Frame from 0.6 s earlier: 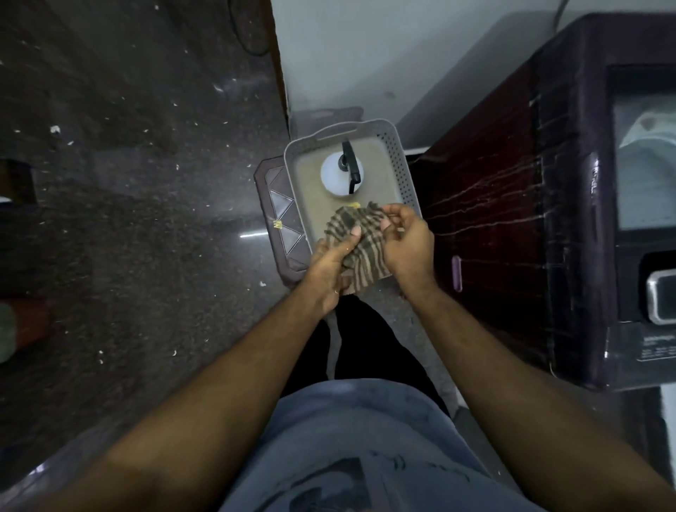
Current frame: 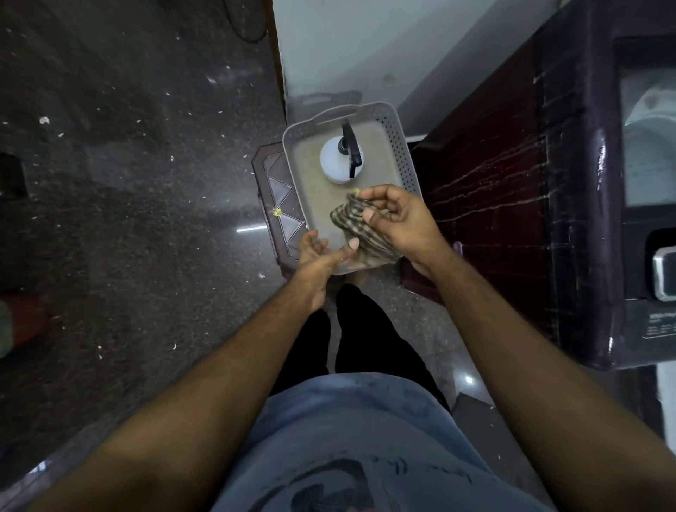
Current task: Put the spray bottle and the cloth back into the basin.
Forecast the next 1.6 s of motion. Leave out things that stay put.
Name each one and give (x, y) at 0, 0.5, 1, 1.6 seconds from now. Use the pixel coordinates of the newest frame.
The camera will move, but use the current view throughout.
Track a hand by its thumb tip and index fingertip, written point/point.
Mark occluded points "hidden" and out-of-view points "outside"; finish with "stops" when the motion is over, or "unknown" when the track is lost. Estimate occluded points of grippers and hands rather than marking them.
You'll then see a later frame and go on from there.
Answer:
brown checked cloth: (360, 225) (371, 229) (364, 234) (370, 235)
left hand: (356, 246)/(325, 233) (362, 234)/(361, 221) (357, 255)/(347, 218) (353, 226)/(346, 238)
right hand: (366, 216)/(364, 200) (404, 193)/(392, 194) (385, 250)/(375, 224) (392, 221)/(387, 214)

